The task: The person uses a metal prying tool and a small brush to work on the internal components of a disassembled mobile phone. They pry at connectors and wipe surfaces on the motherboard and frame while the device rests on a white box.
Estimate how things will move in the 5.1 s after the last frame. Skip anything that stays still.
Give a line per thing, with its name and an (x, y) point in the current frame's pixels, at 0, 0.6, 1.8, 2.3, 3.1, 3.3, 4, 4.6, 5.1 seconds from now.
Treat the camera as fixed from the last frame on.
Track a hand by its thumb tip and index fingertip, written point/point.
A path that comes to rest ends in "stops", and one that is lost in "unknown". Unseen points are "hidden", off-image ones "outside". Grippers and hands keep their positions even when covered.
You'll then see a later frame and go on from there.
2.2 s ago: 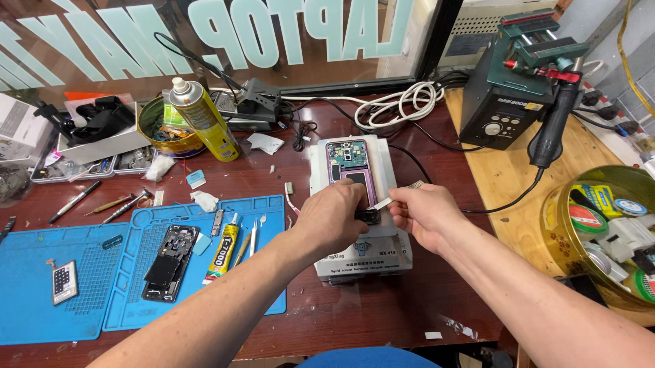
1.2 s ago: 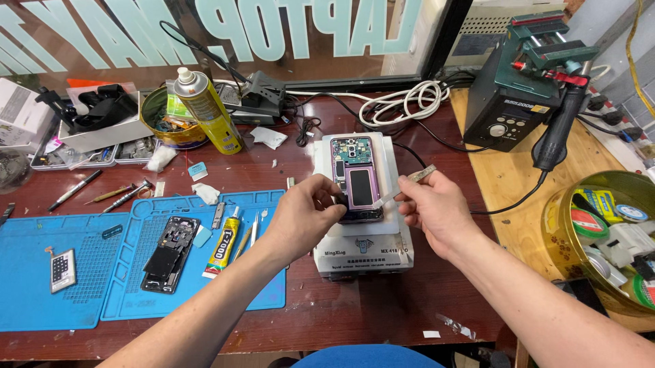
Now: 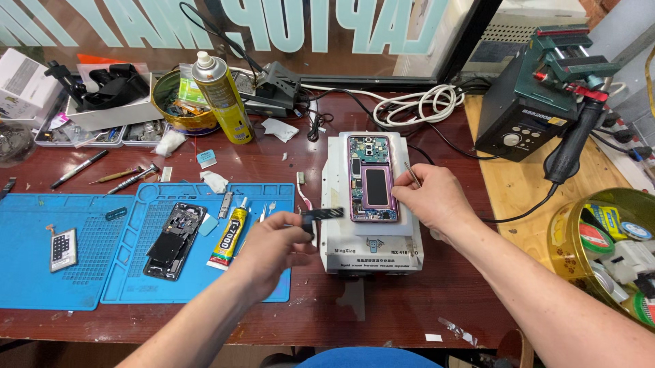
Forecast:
flat metal prying tool: (412, 176) (414, 180) (420, 176) (413, 176) (422, 173) (428, 164) (419, 166) (435, 175) (426, 175)
small black phone speaker module: (323, 214) (257, 178) stops
crumpled white wiping cloth: (214, 181) (214, 181) (214, 181) (214, 181) (197, 179) (150, 179) (135, 185) stops
small light blue plastic card: (207, 158) (207, 158) (207, 158) (207, 158) (207, 158) (207, 158) (175, 158) (143, 194) (143, 194)
left hand: (308, 236)/(306, 228) (242, 187)/(242, 182) (250, 236)/(230, 224) (265, 236)/(243, 228) (192, 181)/(186, 179) (154, 181)/(133, 173) (182, 160)/(174, 157) (215, 165)/(216, 158) (350, 205)/(345, 187)
right hand: (395, 193)/(399, 193) (394, 194)/(399, 195) (402, 180)/(401, 190) (392, 177)/(392, 188) (406, 172)/(403, 185) (412, 160)/(407, 171) (404, 156)/(398, 170) (438, 141)/(418, 158) (434, 162)/(419, 176)

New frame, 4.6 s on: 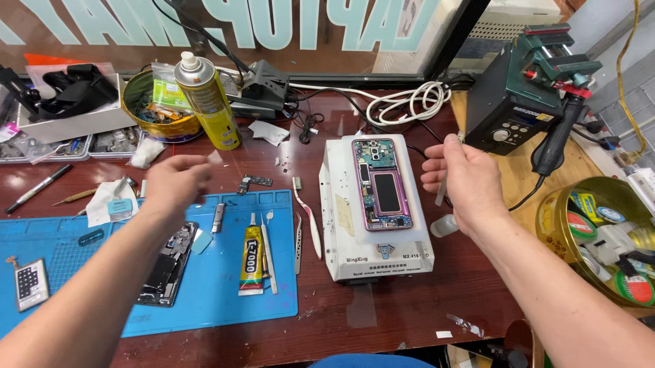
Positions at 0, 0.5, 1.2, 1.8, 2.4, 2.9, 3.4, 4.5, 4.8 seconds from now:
flat metal prying tool: (448, 172) (445, 173) (432, 169) (407, 175) (400, 173) (404, 171) (405, 168) (403, 171) (402, 172)
left hand: (207, 170)/(206, 162) (363, 206)/(354, 188) (366, 210)/(358, 207) (364, 200)/(358, 202) (366, 208)/(361, 195) (363, 205)/(359, 195) (364, 202)/(355, 193) stops
right hand: (451, 137)/(429, 155) (449, 159)/(433, 173) (427, 156)/(413, 161) (408, 161)/(402, 166) (396, 163)/(398, 174) (400, 161)/(397, 164) (402, 157)/(397, 160) (398, 164)/(396, 170) (400, 164)/(394, 167)

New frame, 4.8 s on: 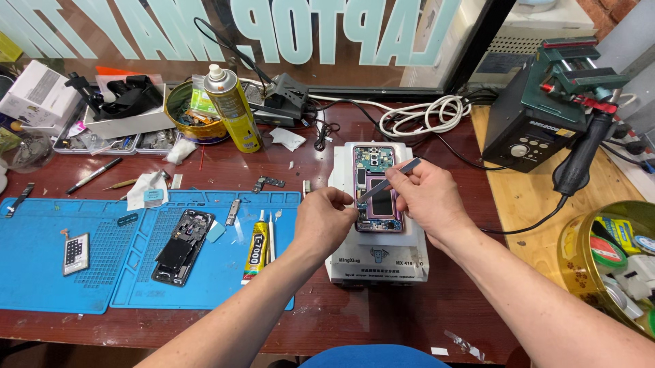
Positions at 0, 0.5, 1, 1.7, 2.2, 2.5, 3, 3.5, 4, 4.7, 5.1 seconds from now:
flat metal prying tool: (389, 180) (386, 177) (406, 165) (455, 279) (443, 280) (439, 276) stops
brass precision screwdriver: hidden hidden hidden hidden hidden hidden hidden hidden hidden (353, 192) (394, 168)
left hand: (354, 210)/(349, 203) (354, 210)/(349, 204) (362, 208)/(349, 205) (354, 203)/(349, 203) (345, 190)/(342, 190) (340, 181)/(340, 199) (268, 206)/(271, 216) (274, 246)/(273, 244) (273, 240)/(270, 243) (346, 192)/(347, 195) (357, 192)/(358, 198)
right hand: (391, 173)/(386, 176) (385, 169)/(387, 177) (409, 155)/(409, 166) (442, 259)/(450, 264) (440, 269)/(445, 262) (444, 241)/(445, 238) (416, 233)/(423, 223) (412, 189)/(415, 185) (416, 189)/(417, 187) (370, 192)/(359, 190) (418, 151)/(394, 161)

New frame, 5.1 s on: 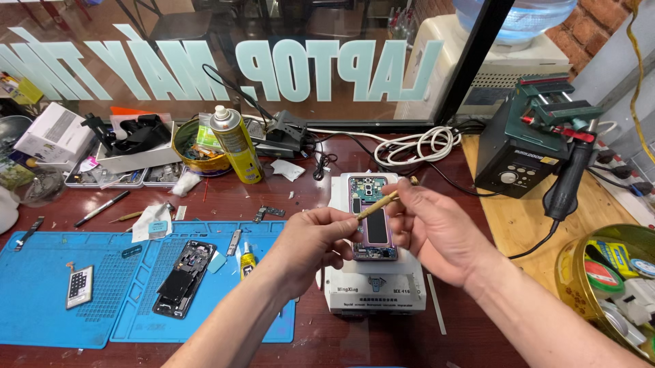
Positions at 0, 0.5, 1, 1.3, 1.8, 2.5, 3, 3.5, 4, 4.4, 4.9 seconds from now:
brass precision screwdriver: (385, 200) (411, 194) (420, 188) (393, 206) (399, 218) (411, 221) (405, 194) (354, 210) (343, 213) (380, 198) (408, 218)
left hand: (352, 223)/(353, 229) (365, 214)/(364, 227) (370, 214)/(369, 231) (375, 228)/(374, 237) (385, 237)/(381, 246) (353, 230)/(342, 227) (353, 234)/(343, 221) (374, 267)/(347, 220) (373, 264)/(345, 222) (352, 232)/(339, 216) (354, 225)/(348, 216)
right hand: (406, 184)/(385, 194) (402, 193)/(386, 202) (409, 192)/(431, 158) (411, 188)/(399, 173) (422, 187)/(407, 201) (412, 213)/(404, 215) (396, 204)/(389, 200) (360, 221)/(347, 202) (364, 223)/(338, 207) (374, 209)/(375, 196) (398, 225)/(403, 225)

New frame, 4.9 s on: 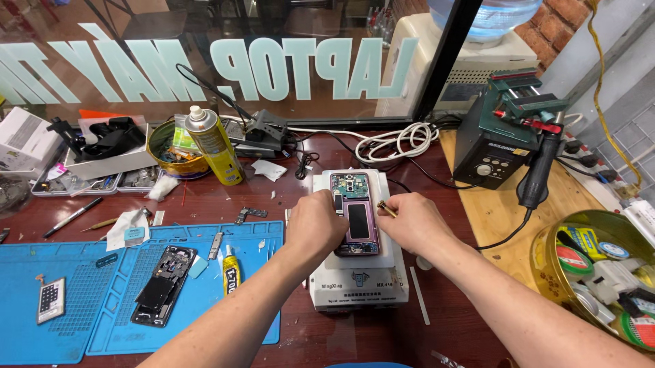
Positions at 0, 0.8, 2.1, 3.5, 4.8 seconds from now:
brass precision screwdriver: (388, 211) (383, 210) (385, 209) (365, 199) (352, 195)
left hand: (335, 219)/(329, 211) (337, 217)/(333, 208) (331, 217)/(327, 216) (334, 227)/(323, 227) (344, 242)/(323, 218)
right hand: (378, 218)/(383, 217) (376, 217)/(379, 215) (376, 216)/(381, 216) (372, 176)/(365, 190) (345, 175)/(350, 192)

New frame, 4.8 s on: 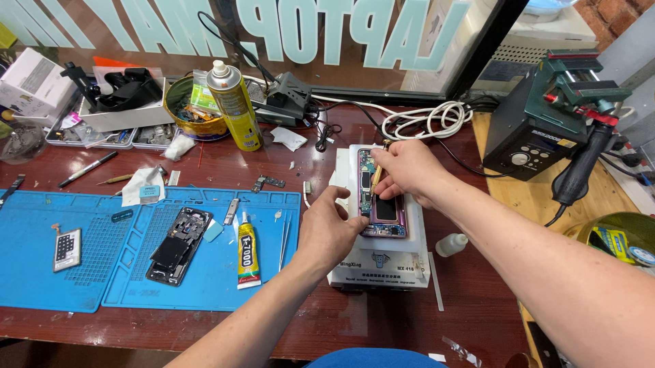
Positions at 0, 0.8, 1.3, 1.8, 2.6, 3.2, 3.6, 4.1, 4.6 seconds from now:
brass precision screwdriver: (378, 173) (384, 175) (384, 175) (391, 174) (447, 182) (422, 206) (422, 206) (424, 192) (409, 204)
left hand: (365, 221)/(345, 194) (364, 222)/(343, 196) (361, 216)/(342, 199) (350, 208)/(344, 194) (350, 217)/(350, 206) (359, 229)/(354, 231) (354, 222)/(351, 225) (348, 203)/(349, 203) (355, 217)/(346, 196)
right hand: (373, 150)/(375, 169) (381, 149)/(379, 169) (385, 151)/(380, 169) (387, 182)/(374, 184) (436, 148)/(418, 166) (401, 219)/(401, 213) (402, 218)/(402, 215) (413, 196)/(408, 214) (405, 200)/(401, 203)

